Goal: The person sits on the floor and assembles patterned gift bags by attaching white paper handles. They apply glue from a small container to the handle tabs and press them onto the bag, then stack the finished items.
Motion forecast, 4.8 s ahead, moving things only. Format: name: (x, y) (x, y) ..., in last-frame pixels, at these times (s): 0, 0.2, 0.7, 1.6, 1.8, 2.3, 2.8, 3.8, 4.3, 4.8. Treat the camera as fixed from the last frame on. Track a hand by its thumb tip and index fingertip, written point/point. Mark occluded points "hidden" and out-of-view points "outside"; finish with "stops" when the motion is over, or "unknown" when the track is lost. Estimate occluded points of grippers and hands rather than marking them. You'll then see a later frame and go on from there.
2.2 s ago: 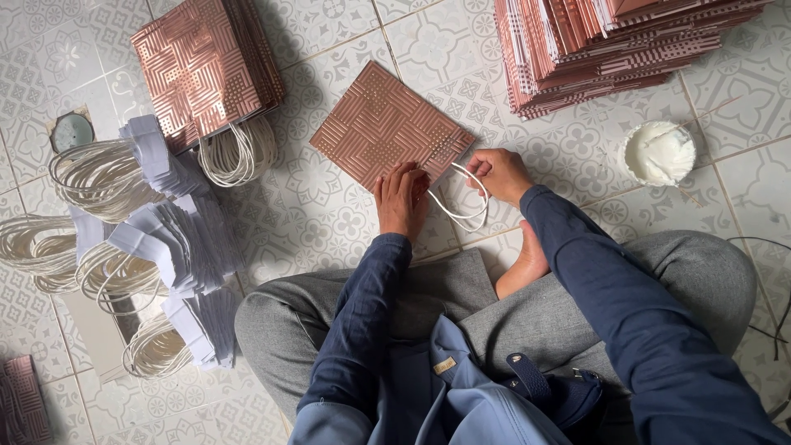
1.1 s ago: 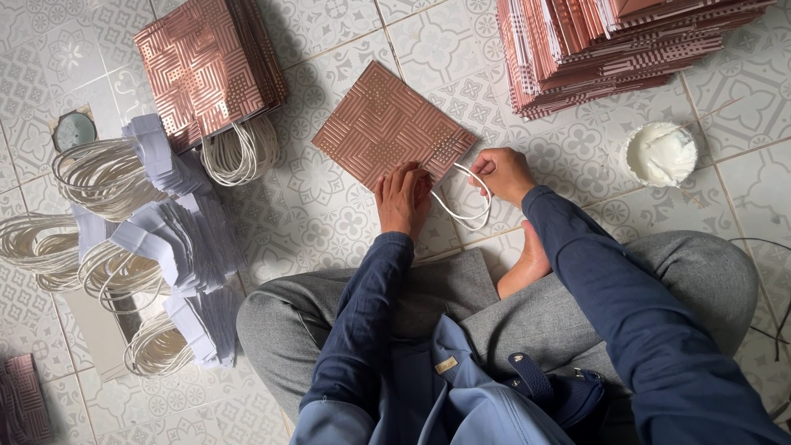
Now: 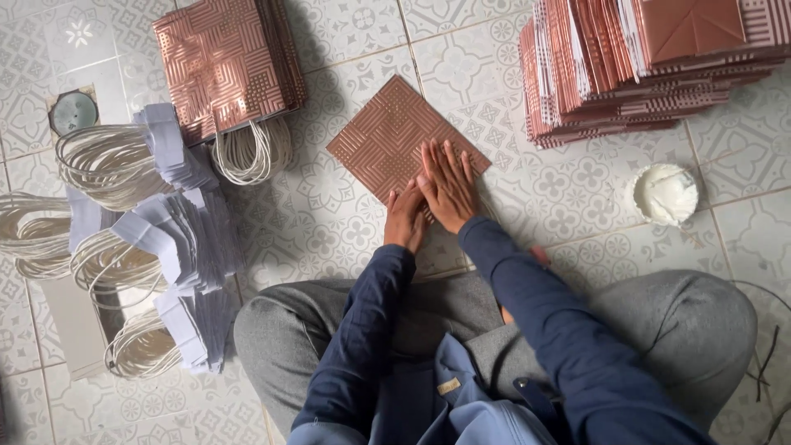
copper patterned gift bag with handles: (408, 148) (408, 144) (404, 145) (405, 153) (408, 164) (421, 157) (241, 59) (221, 75) stops
pink and copper patterned gift bag with barcode: (735, 22) (735, 22) (735, 22) (735, 22) (735, 22) (735, 22) (735, 22) (735, 22) outside outside
left hand: (419, 215)/(430, 190) (419, 185)/(420, 174) (462, 182)/(456, 148) (450, 180)/(436, 152) (410, 215)/(379, 200) (410, 223)/(384, 190) (189, 136)/(186, 101) (507, 57)/(510, 2) (649, 57)/(622, 36) (639, 37)/(633, 40)
right hand: (419, 179)/(422, 145) (418, 190)/(415, 153) (423, 185)/(417, 153) (415, 192)/(415, 155) (423, 179)/(419, 152) (483, 164)/(486, 143) (296, 82)/(310, 43) outside outside outside

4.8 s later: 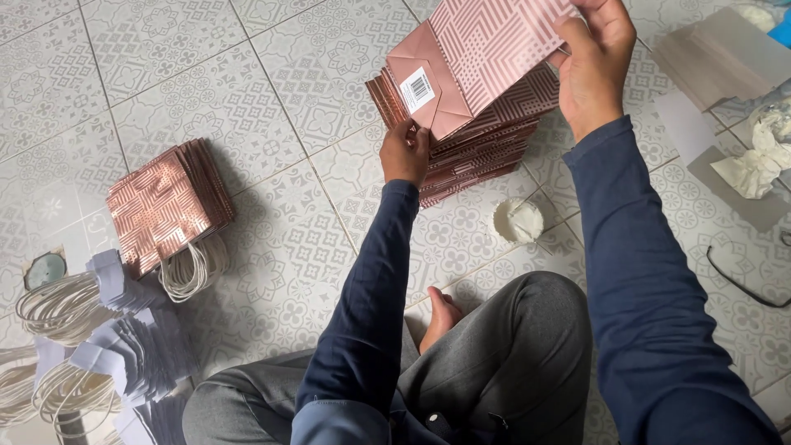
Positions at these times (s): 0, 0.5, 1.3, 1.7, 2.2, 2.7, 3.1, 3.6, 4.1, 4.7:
pink and copper patterned gift bag with barcode: (480, 56) (429, 43) (335, 234) (322, 277) stops
white cord handle with paper tab: hidden hidden hidden hidden (150, 435) (135, 441) outside (241, 400) (425, 237) (439, 240)
white cord handle with paper tab: hidden hidden hidden hidden hidden hidden outside (207, 427) (418, 244) (443, 239)
left hand: (423, 129)/(423, 130) (412, 137)/(409, 128) (277, 272)/(272, 261) (266, 289)/(251, 276) outside outside outside outside/(156, 438) (398, 268)/(396, 258) (425, 253)/(421, 246)
right hand: (561, 22)/(566, 6) (445, 65)/(444, 57) (382, 255)/(380, 226) (332, 293)/(327, 273) (161, 444)/(169, 402) outside/(150, 416) outside/(131, 432) (252, 370)/(241, 359) (436, 228)/(430, 216) (573, 222)/(564, 204)

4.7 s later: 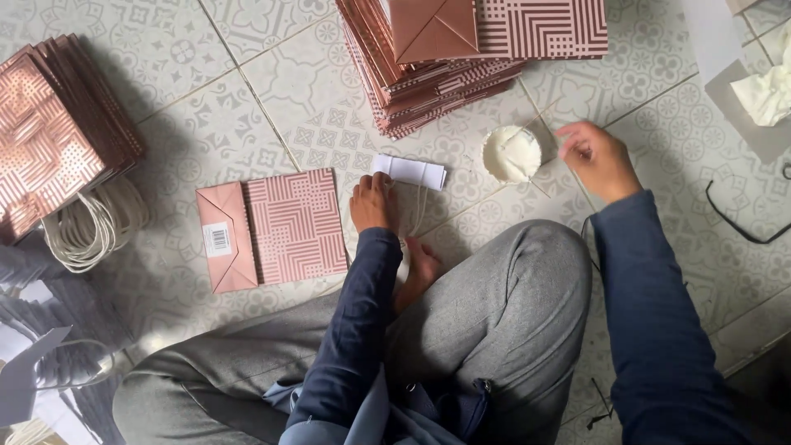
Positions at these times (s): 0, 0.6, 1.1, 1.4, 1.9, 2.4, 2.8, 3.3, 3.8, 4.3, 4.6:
white cord handle with paper tab: (407, 177) (410, 177) (411, 179) (413, 184) (411, 183) (371, 179) (374, 179) (381, 178) (367, 179) (366, 179) (360, 175)
thin glue applicator stick: (544, 138) (542, 176) (555, 188) (553, 185) (455, 164) (416, 152) (380, 188) (366, 193) (398, 180) (351, 194) (359, 193)
left hand: (391, 193)/(386, 184) (392, 191)/(384, 186) (394, 196)/(384, 189) (395, 195)/(387, 190) (397, 190)/(391, 191) (395, 187)/(393, 186) (404, 185)/(406, 183) (410, 184)/(411, 183) (397, 185)/(397, 183) (397, 181)/(396, 183) (393, 179)/(390, 185)
right hand: (567, 155)/(559, 133) (547, 184)/(544, 174) (575, 197)/(574, 189) (572, 191)/(572, 183) (461, 160)/(456, 155) (431, 149)/(430, 142) (397, 184)/(391, 185) (386, 189)/(380, 192) (423, 174)/(413, 176) (372, 188)/(362, 192) (381, 190)/(372, 194)

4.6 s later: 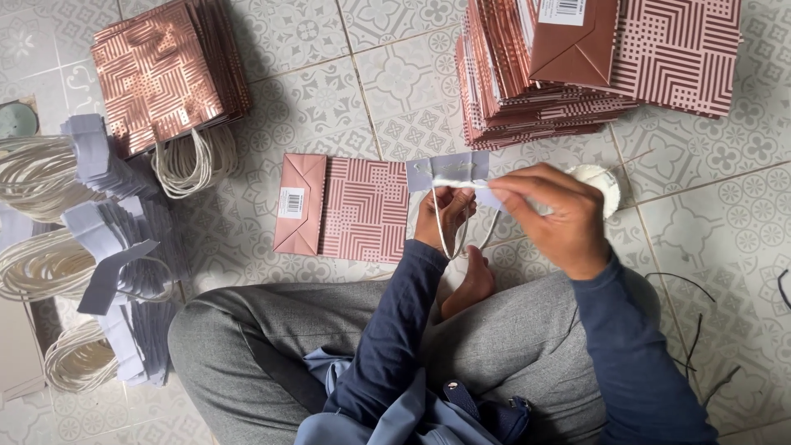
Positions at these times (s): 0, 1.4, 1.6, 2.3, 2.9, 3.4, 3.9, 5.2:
white cord handle with paper tab: (447, 176) (417, 124) stops
thin glue applicator stick: (473, 184) (554, 149) (556, 151) (518, 178) (495, 180) (489, 177) (534, 203) (632, 207)
left hand: (477, 187)/(470, 192) (446, 173)/(440, 163) (460, 209)/(454, 206) (468, 224)/(456, 187) stops
right hand: (497, 186)/(489, 186) (570, 151)/(568, 145) (573, 151)/(571, 145) (527, 169)/(522, 164) (496, 177)/(494, 177) (496, 170)/(492, 172) (556, 198)/(546, 193) (643, 227)/(639, 206)

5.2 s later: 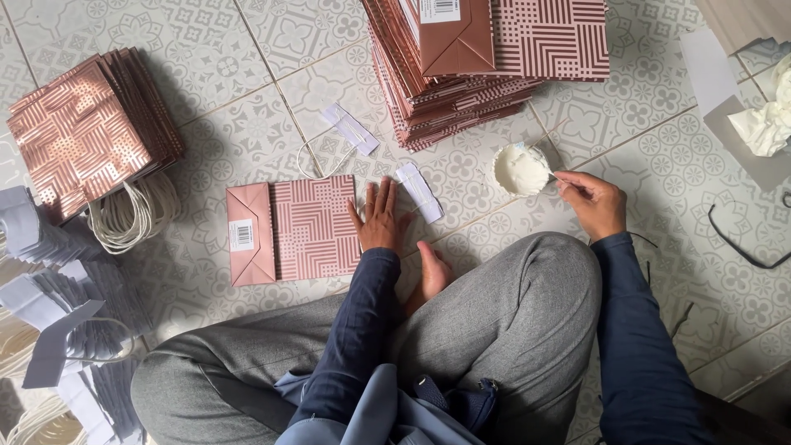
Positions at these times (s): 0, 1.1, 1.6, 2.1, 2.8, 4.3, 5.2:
white cord handle with paper tab: (417, 194) (405, 189) (352, 231) (337, 195) (363, 193) (346, 217) (361, 226)
left hand: (411, 215)/(393, 182) (414, 211)/(402, 183) (373, 230)/(360, 201) (357, 242)/(318, 205) (354, 245)/(344, 236) (330, 245)/(328, 245) (338, 245)/(337, 247)
right hand: (566, 189)/(558, 171) (478, 200)/(471, 182) (363, 228)/(369, 213) (385, 185)/(381, 174) (386, 189)/(386, 184) (369, 194)/(363, 192) (368, 204)/(367, 204)

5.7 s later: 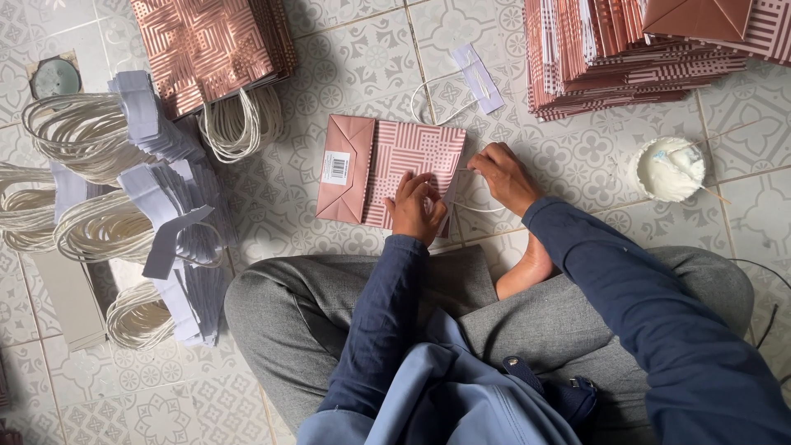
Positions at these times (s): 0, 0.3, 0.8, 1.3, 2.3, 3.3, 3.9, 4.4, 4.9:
pink and copper patterned gift bag with barcode: (391, 176) (391, 175) (391, 176) (392, 175) (390, 176) (384, 145) (370, 145) (378, 160) (380, 158)
white cord handle with paper tab: (472, 82) (472, 82) (472, 82) (472, 82) (453, 58) (636, 92) (561, 126) (451, 190) (449, 181)
white cord handle with paper tab: (470, 190) (470, 190) (471, 192) (474, 193) (479, 190) (499, 111) (465, 148) (448, 164) (451, 167)
left hand: (440, 205)/(437, 205) (440, 205)/(437, 205) (441, 205)/(438, 205) (451, 205)/(449, 174) (463, 182)/(460, 147) (379, 166)/(381, 170) (429, 168)/(436, 161) (423, 190)/(428, 182) (425, 190)/(428, 186)
right hand: (474, 169)/(473, 170) (474, 169)/(473, 171) (474, 171)/(473, 173) (476, 169)/(475, 173) (428, 72)/(439, 83) (673, 116)/(682, 105) (610, 132)/(608, 125) (482, 175)/(478, 168) (473, 154)/(469, 152)

